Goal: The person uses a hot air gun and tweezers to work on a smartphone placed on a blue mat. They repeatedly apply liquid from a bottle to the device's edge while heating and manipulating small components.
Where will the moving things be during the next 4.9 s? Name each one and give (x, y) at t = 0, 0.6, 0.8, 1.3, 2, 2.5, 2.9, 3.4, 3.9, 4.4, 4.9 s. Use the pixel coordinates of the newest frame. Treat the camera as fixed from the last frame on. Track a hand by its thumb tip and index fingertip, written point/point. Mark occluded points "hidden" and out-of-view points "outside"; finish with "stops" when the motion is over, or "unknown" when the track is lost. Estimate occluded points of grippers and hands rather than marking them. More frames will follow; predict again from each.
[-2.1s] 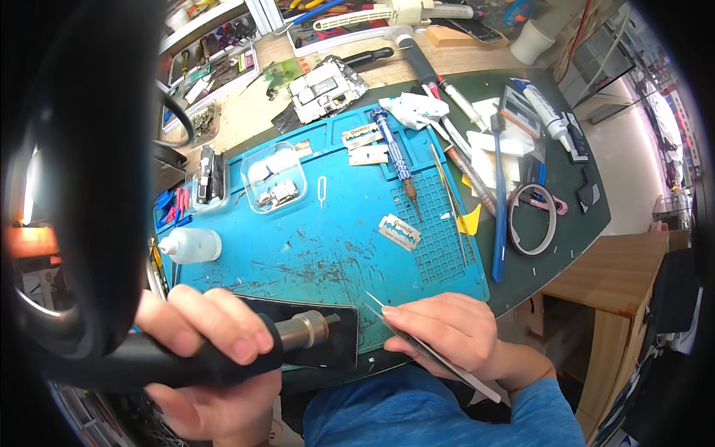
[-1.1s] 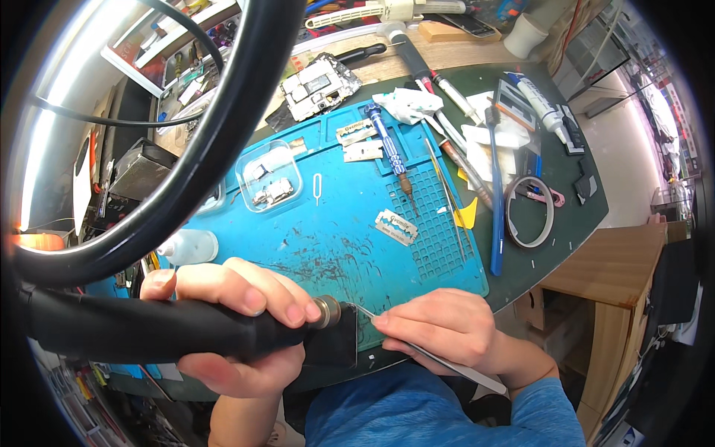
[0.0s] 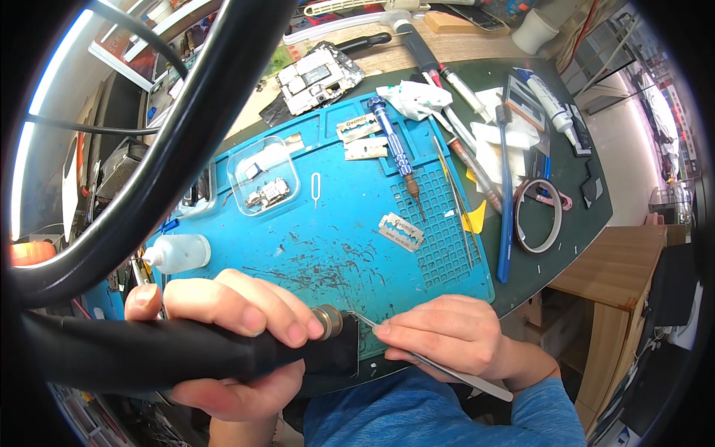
black hot air gun: (190, 351) (190, 351) (190, 351) (191, 349) (192, 349) (192, 349) (194, 347) (191, 349) (174, 382) (183, 371) (186, 361)
metal tweezers: (430, 362) (430, 362) (430, 362) (429, 362) (430, 362) (430, 362) (429, 362) (432, 360) (457, 365) (435, 359) (431, 358)
right hand: (387, 356)/(379, 330) (386, 356)/(382, 330) (386, 356)/(381, 330) (387, 356)/(380, 329) (388, 356)/(380, 330) (388, 356)/(380, 330) (387, 358)/(379, 330) (387, 351)/(380, 322) (420, 343)/(421, 325) (389, 344)/(386, 321) (387, 347)/(382, 328)

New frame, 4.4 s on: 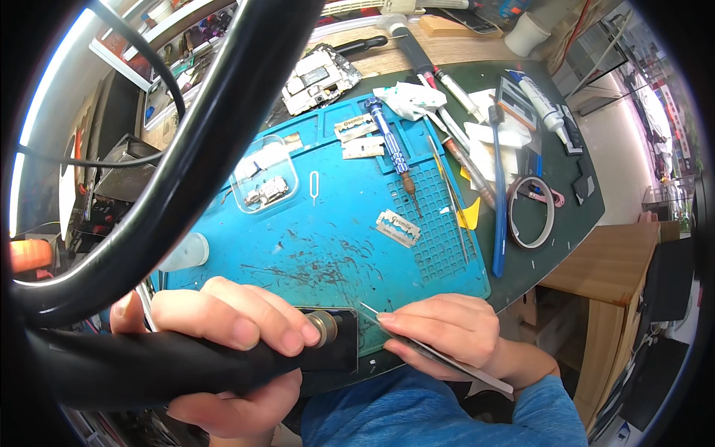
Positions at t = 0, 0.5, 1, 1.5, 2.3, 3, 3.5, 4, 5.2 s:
black hot air gun: (184, 364) (187, 354) (190, 344) hidden hidden hidden (191, 344) hidden (188, 330)

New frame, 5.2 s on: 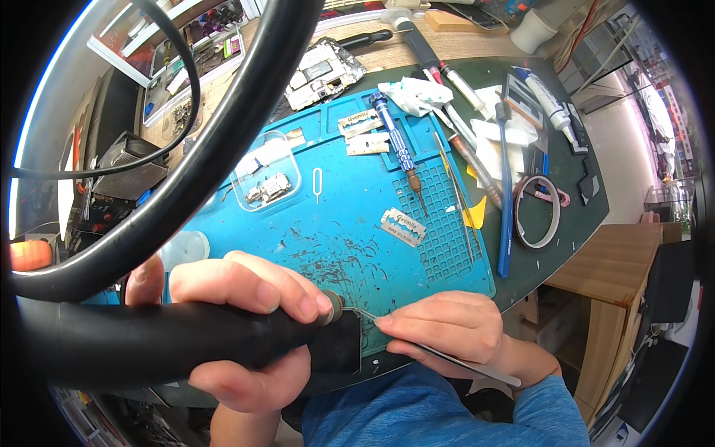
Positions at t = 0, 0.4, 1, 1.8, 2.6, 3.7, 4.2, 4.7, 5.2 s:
black hot air gun: (190, 334) (191, 331) (193, 328) (193, 326) (191, 323) (186, 323) (157, 419) (281, 417) (352, 404)
metal tweezers: (433, 352) (433, 351) (435, 351) (432, 353) (436, 348) (439, 347) (457, 373) (448, 430) (491, 392)
right hand: (389, 346)/(383, 324) (388, 348)/(382, 327) (392, 347)/(385, 324) (388, 348)/(381, 328) (390, 347)/(382, 323) (391, 335)/(387, 311) (408, 382)/(409, 354) (403, 442)/(400, 432) (448, 380)/(451, 349)

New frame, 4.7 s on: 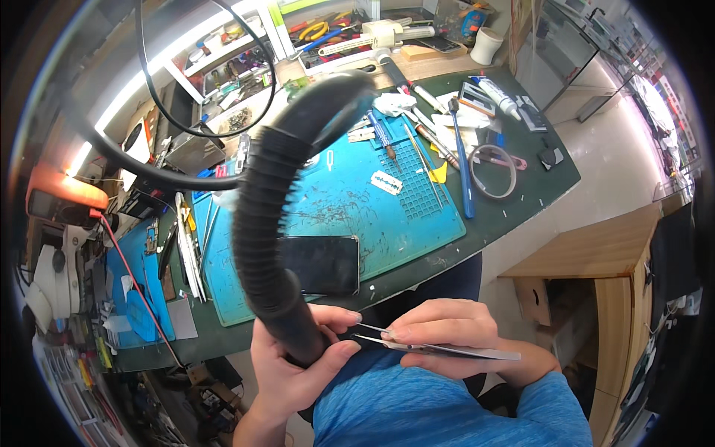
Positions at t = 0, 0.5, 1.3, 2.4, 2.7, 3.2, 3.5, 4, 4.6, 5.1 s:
black hot air gun: (288, 322) (352, 332) (160, 360) (119, 339) (141, 294) (169, 269) stops
metal tweezers: (438, 349) (475, 312) (357, 273) (402, 196) stops
black smartphone: (311, 264) (311, 264) (312, 246) stops
translucent squeeze bottle: (226, 198) (226, 198) (226, 198) (234, 188) (358, 211) (409, 274) (408, 275) (406, 276) (405, 278) (348, 148)
left hand: (352, 342)/(317, 329) (365, 367)/(340, 341) (225, 362)/(185, 322) (82, 324)/(72, 259) (103, 278)/(105, 213) (129, 254)/(137, 208) (132, 260)/(145, 228) (130, 258)/(149, 256) (129, 256)/(150, 256) (134, 266)/(137, 201)
right hand: (396, 363)/(388, 332) (433, 302)/(427, 262) (328, 289)/(349, 242) (245, 209)/(234, 162) (371, 233)/(356, 178) (423, 277)/(404, 263) (416, 279)/(400, 267) (412, 282)/(397, 272) (414, 282)/(398, 273) (344, 171)/(351, 130)

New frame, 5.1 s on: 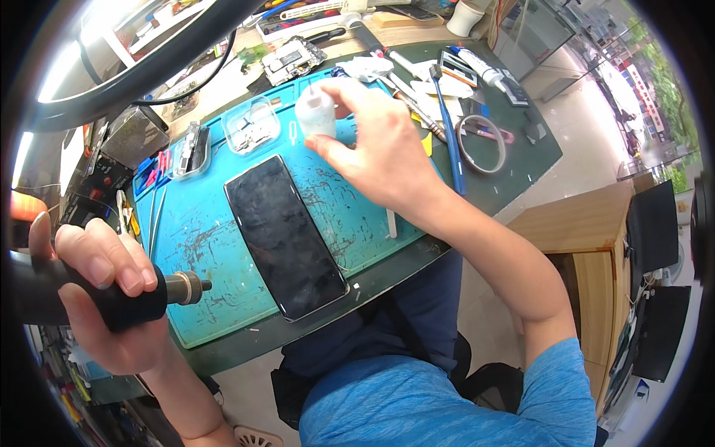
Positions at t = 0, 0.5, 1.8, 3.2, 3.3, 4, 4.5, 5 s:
black hot air gun: (103, 299) (107, 304) (184, 296) hidden hidden (240, 252) stops
metal tweezers: (391, 221) (391, 221) (424, 327) (420, 333) stops
left hand: (63, 300)/(57, 207) (57, 292)/(84, 278) (170, 352)/(134, 209) unknown
right hand: (311, 146)/(318, 97) (392, 163)/(368, 154) (388, 323)/(384, 302) (384, 319)/(375, 306) stops

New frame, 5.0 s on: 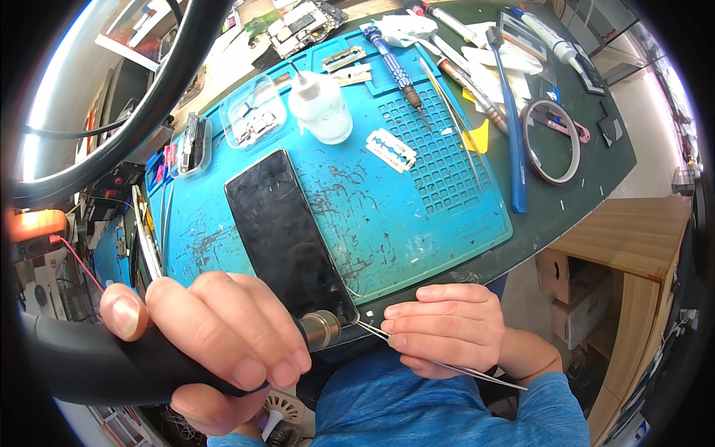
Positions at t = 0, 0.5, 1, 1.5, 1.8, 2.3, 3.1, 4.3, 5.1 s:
black hot air gun: (165, 364) (168, 365) (165, 367) (153, 365) (123, 360) (138, 334) (133, 331) (145, 327) (140, 329)
metal tweezers: (440, 361) (440, 361) (439, 361) (434, 354) (444, 349) (445, 346) hidden (460, 330) (434, 307)
left hand: (188, 441)/(113, 272) (192, 440)/(114, 272) (190, 438)/(113, 270) (172, 432)/(104, 256) (109, 398)/(63, 257) (101, 350)/(79, 204) (106, 353)/(77, 207) (155, 360)/(112, 193) (112, 349)/(78, 210)
right hand: (397, 350)/(389, 337) (398, 346)/(389, 334) (396, 351)/(390, 337) (409, 348)/(397, 338) (416, 342)/(406, 333) (418, 335)/(405, 331) unknown

